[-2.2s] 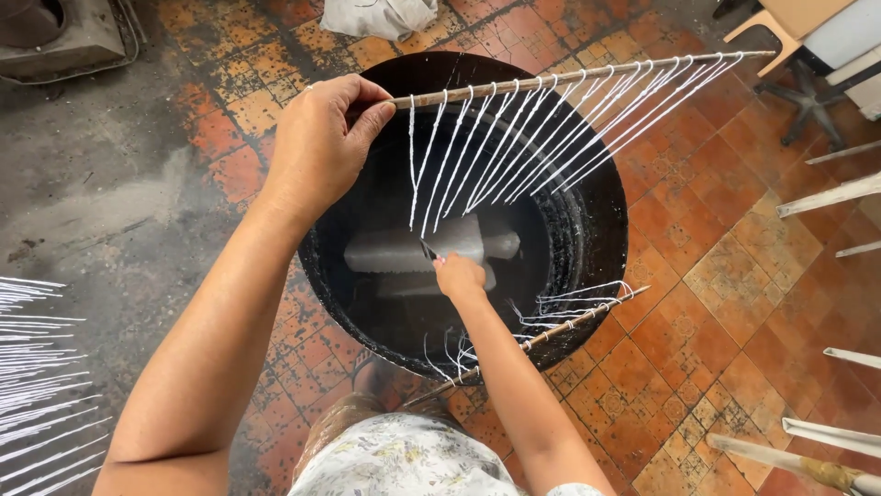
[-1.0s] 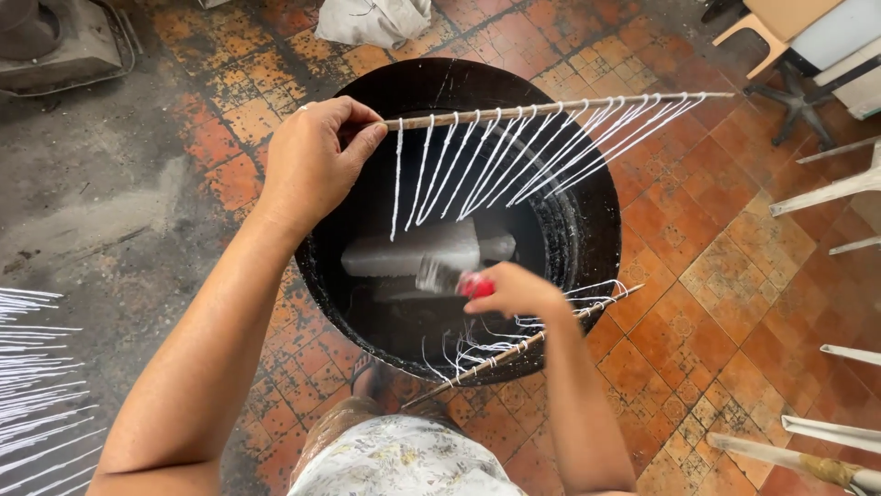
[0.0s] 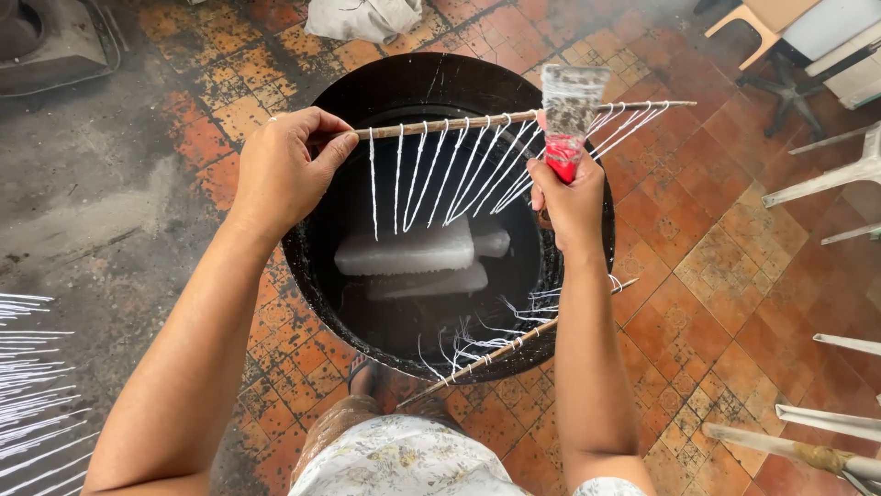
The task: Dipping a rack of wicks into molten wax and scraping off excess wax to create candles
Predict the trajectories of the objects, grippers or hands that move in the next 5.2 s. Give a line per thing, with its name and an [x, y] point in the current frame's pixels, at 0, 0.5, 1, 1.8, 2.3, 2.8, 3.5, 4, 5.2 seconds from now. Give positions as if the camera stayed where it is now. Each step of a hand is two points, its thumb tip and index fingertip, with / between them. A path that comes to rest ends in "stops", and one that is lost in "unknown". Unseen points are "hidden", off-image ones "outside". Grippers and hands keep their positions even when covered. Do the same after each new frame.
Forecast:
wooden rod with white wicks: [498, 120] [508, 86] [521, 54] [524, 65] [479, 115] [469, 117] [470, 111] [472, 97] [458, 35]
red-handled metal scraper: [564, 145] [484, 222] [449, 259] [537, 237] [643, 131] [603, 132] [643, 162] [547, 200] [445, 212]
left hand: [351, 138]/[347, 135] [334, 115]/[336, 123] [332, 88]/[331, 95] [333, 95]/[332, 99] [296, 129]/[297, 131] [290, 136]/[291, 133] [287, 131]/[289, 129] [281, 120]/[278, 118] [256, 78]/[252, 80]
right hand: [528, 156]/[533, 168] [477, 225]/[474, 234] [448, 263]/[455, 282] [519, 237]/[523, 245] [604, 133]/[611, 138] [565, 135]/[570, 138] [629, 171]/[615, 166] [541, 198]/[539, 215] [444, 222]/[446, 234]

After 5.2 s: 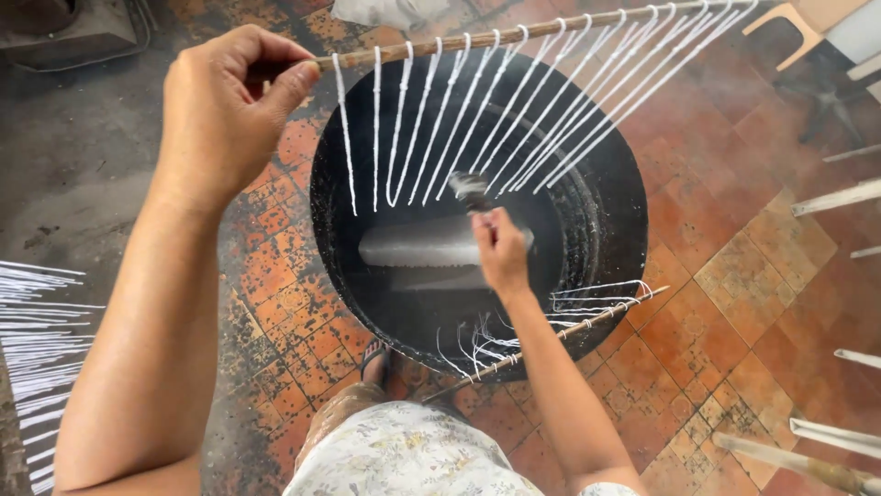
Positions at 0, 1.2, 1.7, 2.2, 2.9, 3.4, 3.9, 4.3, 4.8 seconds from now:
wooden rod with white wicks: [523, 33] [152, 146] outside outside outside outside outside stops
red-handled metal scraper: [478, 209] [534, 65] outside outside outside outside outside outside outside
left hand: [313, 69]/[309, 71] outside unknown
right hand: [476, 220]/[477, 232] outside/[545, 3] outside outside outside outside outside outside outside

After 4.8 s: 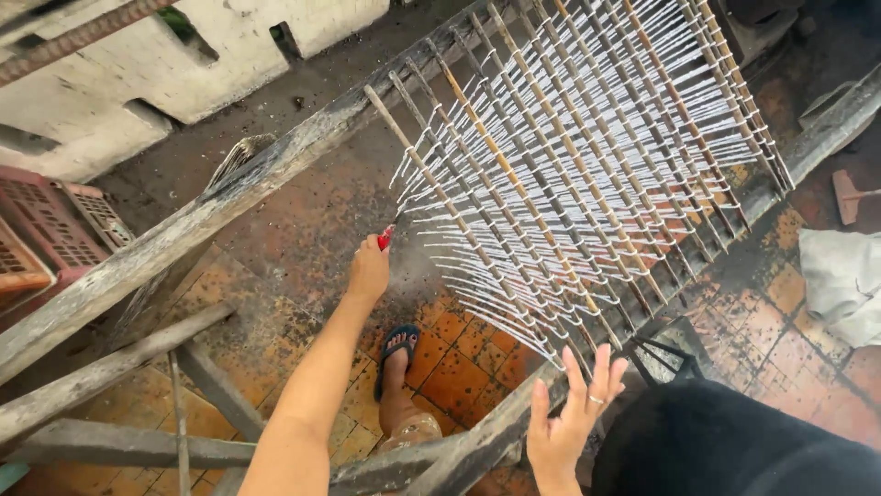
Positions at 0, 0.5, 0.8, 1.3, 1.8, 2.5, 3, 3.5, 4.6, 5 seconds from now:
red-handled metal scraper: [385, 237] [375, 246] [380, 262] [398, 239] [356, 284] outside outside outside outside outside
left hand: [386, 247]/[380, 246] [375, 258]/[369, 253] [383, 275]/[375, 261] [398, 249]/[390, 234] [352, 303]/[345, 297] outside outside outside outside outside
right hand: [544, 382]/[567, 352] [556, 371]/[580, 346] [570, 383]/[592, 358] [560, 396]/[574, 372] [595, 437]/[605, 406] outside outside outside outside outside

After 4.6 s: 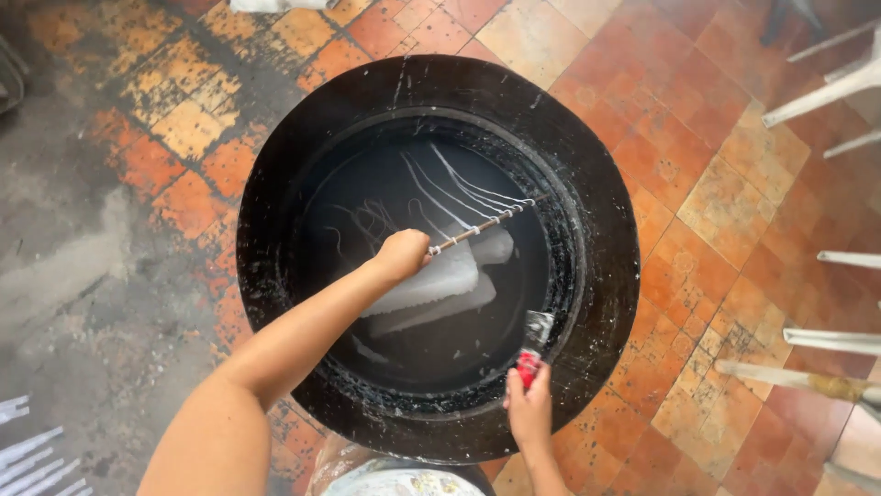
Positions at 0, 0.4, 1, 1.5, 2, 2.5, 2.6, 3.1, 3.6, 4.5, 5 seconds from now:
wooden rod with white wicks: [429, 252] [430, 216] [430, 148] [398, 86] [404, 217] [393, 164] [395, 162] [407, 192] [398, 182] [420, 156] [412, 179]
red-handled metal scraper: [530, 361] [459, 305] [404, 265] [413, 314] [490, 338] [530, 336] [536, 339] [552, 357] [554, 360] [554, 363] [511, 233]
left hand: [428, 258]/[420, 255] [422, 220]/[416, 215] [439, 151]/[426, 152] [402, 91]/[384, 88] [386, 224]/[391, 223] [378, 167]/[376, 169] [376, 165]/[378, 168] [398, 197]/[395, 197] [391, 192]/[385, 191] [400, 171]/[399, 170] [404, 189]/[401, 183]
right hand: [513, 371]/[516, 366] [454, 321]/[458, 310] [400, 271]/[406, 265] [417, 323]/[425, 328] [485, 352]/[491, 365] [519, 346]/[521, 351] [524, 348]/[528, 352] [537, 364]/[544, 355] [540, 368]/[553, 365] [541, 370]/[546, 364] [492, 249]/[506, 250]

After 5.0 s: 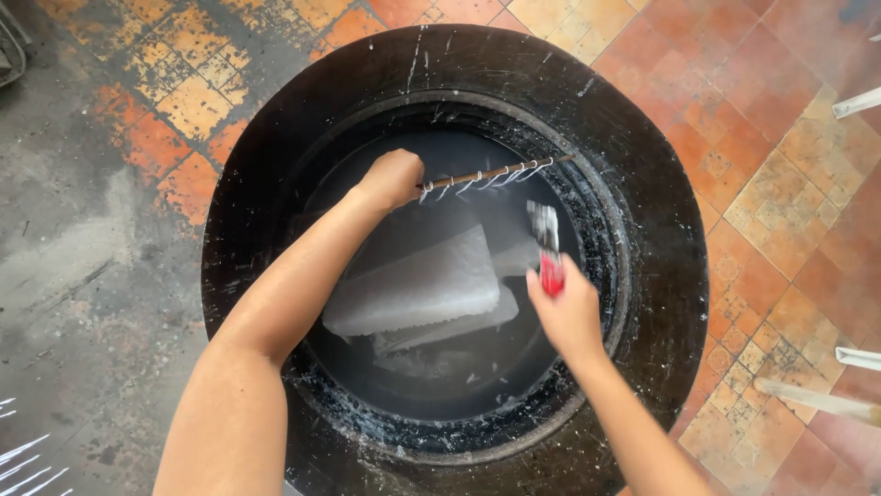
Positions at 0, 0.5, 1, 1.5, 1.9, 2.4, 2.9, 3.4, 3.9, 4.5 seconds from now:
red-handled metal scraper: [549, 262] [491, 194] [537, 211] [545, 227] [550, 231] [543, 232] [540, 237] [544, 241] [546, 244] [549, 247]
left hand: [418, 194]/[415, 187] [411, 196]/[408, 190] [415, 173]/[410, 168] [419, 187]/[415, 182] [411, 182]/[407, 176] [421, 198]/[416, 191] [411, 195]/[404, 191] [414, 197]/[403, 192] [413, 200]/[402, 198] [414, 191]/[403, 189]
right hand: [523, 282]/[541, 282] [483, 208]/[490, 198] [523, 222]/[531, 215] [534, 234]/[539, 229] [536, 237]/[542, 233] [531, 239]/[535, 235] [529, 244]/[533, 239] [532, 248]/[539, 243] [533, 252]/[543, 246] [535, 255]/[545, 249]

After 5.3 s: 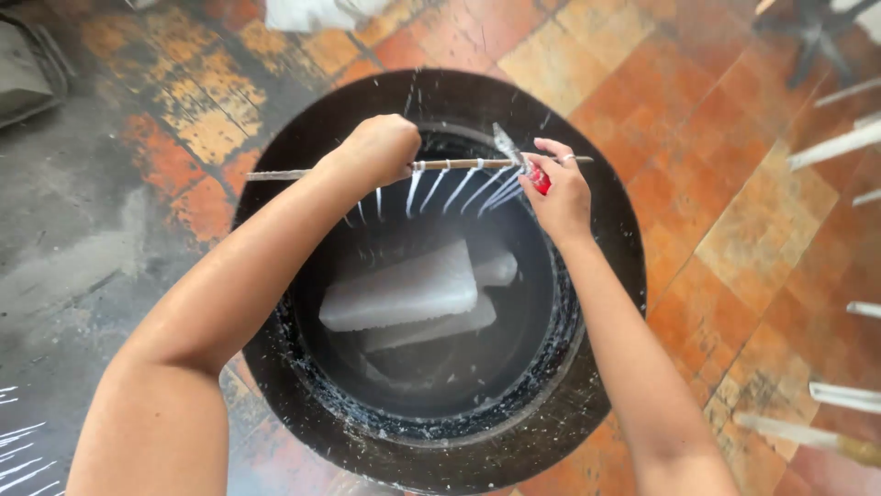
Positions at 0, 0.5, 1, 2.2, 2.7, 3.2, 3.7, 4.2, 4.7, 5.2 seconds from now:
wooden rod with white wicks: [420, 165] [437, 153] [466, 193] [458, 217] [449, 226] [452, 217] [458, 227] [447, 231] [444, 224] [442, 219]
red-handled metal scraper: [531, 171] [566, 146] [595, 187] [587, 212] [579, 214] [583, 212] [592, 210] [573, 205] [583, 198] [582, 199]
left hand: [408, 170]/[406, 163] [417, 162]/[416, 148] [453, 202]/[455, 183] [504, 221]/[503, 209] [394, 230]/[398, 223] [403, 221]/[395, 208] [303, 239]/[307, 223] [280, 239]/[272, 235] [276, 236]/[267, 232] [271, 231]/[265, 228]
right hand: [522, 177]/[526, 159] [554, 168]/[560, 142] [579, 211]/[580, 185] [573, 238]/[576, 212] [563, 239]/[566, 216] [567, 240]/[571, 216] [570, 238]/[575, 211] [549, 226]/[555, 217] [557, 216]/[570, 200] [558, 214]/[567, 198]

